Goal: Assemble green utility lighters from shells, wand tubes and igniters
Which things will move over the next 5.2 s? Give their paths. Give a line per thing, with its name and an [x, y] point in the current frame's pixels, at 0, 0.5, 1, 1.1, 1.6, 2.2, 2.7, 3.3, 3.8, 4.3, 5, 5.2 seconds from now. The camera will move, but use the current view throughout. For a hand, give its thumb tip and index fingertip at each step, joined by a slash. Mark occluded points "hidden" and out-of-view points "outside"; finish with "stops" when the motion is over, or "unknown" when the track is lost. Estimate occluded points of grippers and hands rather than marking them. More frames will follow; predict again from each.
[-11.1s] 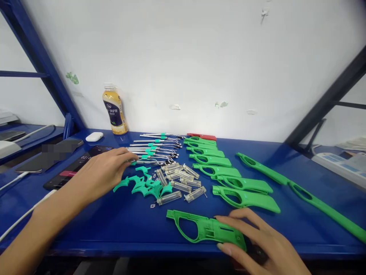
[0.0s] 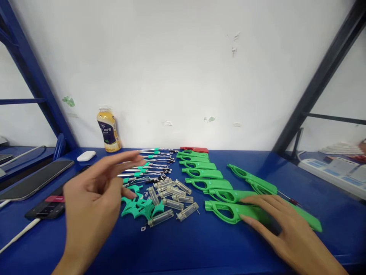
green shell base half: [240, 215] [239, 217] [237, 216] [237, 216] [239, 221] [242, 228] [227, 248] [210, 248] stops
green shell cover half: [242, 210] [240, 212] [240, 193] [237, 193] [235, 195] stops
metal wand tube with teal collar and wires: [115, 189] [115, 189] [115, 189] [115, 189] [114, 190] [111, 186] [118, 184] [164, 245] [158, 245] stops
left hand: [122, 178]/[137, 158] [102, 191]/[120, 186] [93, 194]/[109, 191] [95, 187]/[112, 183] [103, 185]/[110, 186] [109, 182]/[107, 188] [110, 187]/[115, 180] [144, 250]/[162, 241] [139, 255]/[156, 234] [151, 250]/[162, 240] [143, 253]/[167, 234] [144, 253]/[167, 232]
right hand: [242, 216]/[240, 202] [244, 221]/[240, 207] [243, 200]/[242, 188] [246, 202]/[244, 189] [247, 233]/[244, 220] [248, 241]/[246, 227] [228, 260]/[230, 247] [212, 258]/[214, 250] [214, 257]/[213, 249] [214, 257]/[213, 249] [216, 255]/[212, 248] [216, 252]/[212, 248]

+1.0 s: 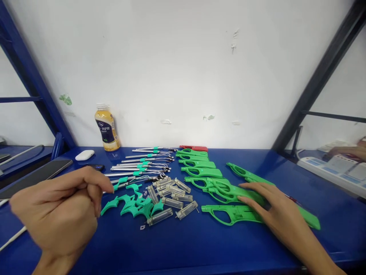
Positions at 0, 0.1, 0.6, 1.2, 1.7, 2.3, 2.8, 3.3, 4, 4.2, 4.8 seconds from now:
green shell base half: [237, 214] [237, 214] [238, 219] [241, 226] [226, 246] [209, 246] stops
metal wand tube with teal collar and wires: [116, 186] [116, 186] [113, 189] [110, 185] [117, 183] [164, 243] [157, 243] stops
left hand: [91, 193]/[107, 190] [93, 186]/[111, 182] [102, 184]/[109, 185] [108, 181]/[106, 187] [108, 186]/[113, 179] [143, 249]/[161, 240] [138, 253]/[155, 233] [150, 248]/[162, 238] [143, 251]/[166, 233] [144, 251]/[166, 231] [126, 260]/[166, 233]
right hand: [242, 198]/[241, 187] [245, 200]/[243, 187] [246, 231]/[243, 218] [247, 238]/[245, 225] [227, 258]/[229, 245] [211, 256]/[213, 248] [213, 255]/[212, 247] [213, 255]/[212, 247] [215, 253]/[212, 246] [216, 250]/[211, 246] [217, 250]/[212, 245]

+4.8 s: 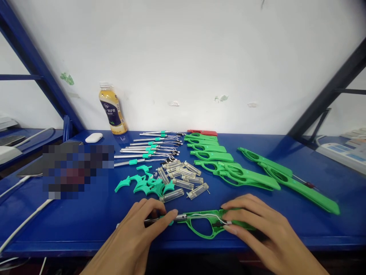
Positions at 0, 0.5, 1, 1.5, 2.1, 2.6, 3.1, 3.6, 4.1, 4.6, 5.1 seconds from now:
teal plastic trigger: hidden hidden hidden hidden hidden hidden [167, 188] [167, 188] [166, 187] [168, 192] [205, 224]
left hand: [141, 231]/[179, 210] [144, 227]/[179, 212] [156, 224]/[179, 212] [157, 228]/[179, 215] [156, 226]/[179, 218] [155, 225]/[178, 215] [158, 223]/[180, 212] [157, 209]/[171, 197] [167, 191]/[167, 181] [159, 195]/[167, 186] [185, 223]/[202, 216]

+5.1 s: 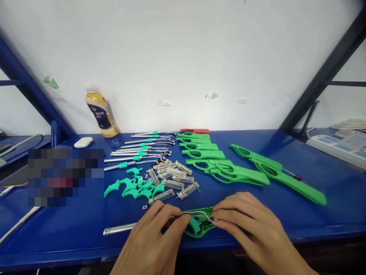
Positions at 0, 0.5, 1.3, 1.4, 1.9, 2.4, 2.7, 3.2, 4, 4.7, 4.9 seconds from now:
teal plastic trigger: [194, 225] [196, 222] [200, 222] stops
left hand: [173, 225]/[190, 217] [176, 222]/[188, 223] [181, 219]/[193, 221] [182, 219]/[194, 222] [179, 222]/[196, 219] [176, 222]/[195, 217] stops
right hand: [218, 222]/[213, 221] [217, 223]/[213, 223] [215, 217]/[215, 223] [216, 217]/[215, 223] [216, 217]/[219, 224] [217, 215]/[220, 222] [219, 214]/[222, 224] [220, 214]/[223, 222] stops

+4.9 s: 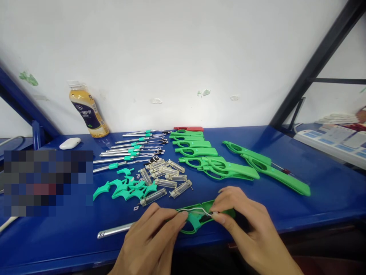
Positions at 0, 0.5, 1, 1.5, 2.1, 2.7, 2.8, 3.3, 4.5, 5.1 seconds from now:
metal wand tube with teal collar and wires: [149, 222] [148, 219] [146, 220] [142, 219] stops
left hand: [168, 220]/[185, 216] [176, 223]/[189, 219] [174, 220]/[188, 219] [173, 220]/[186, 221] [172, 220]/[185, 221] [172, 220]/[185, 221] [172, 220]/[185, 221] [168, 222]/[186, 213] [166, 213]/[184, 210] [164, 214]/[183, 208]
right hand: [214, 211]/[215, 220] [211, 217]/[212, 224] [210, 220]/[211, 230] [206, 221]/[208, 228] [205, 218]/[205, 224] [211, 214]/[205, 228] [210, 215]/[207, 230] [208, 218]/[203, 218] [209, 216]/[202, 216] [209, 216]/[200, 216]

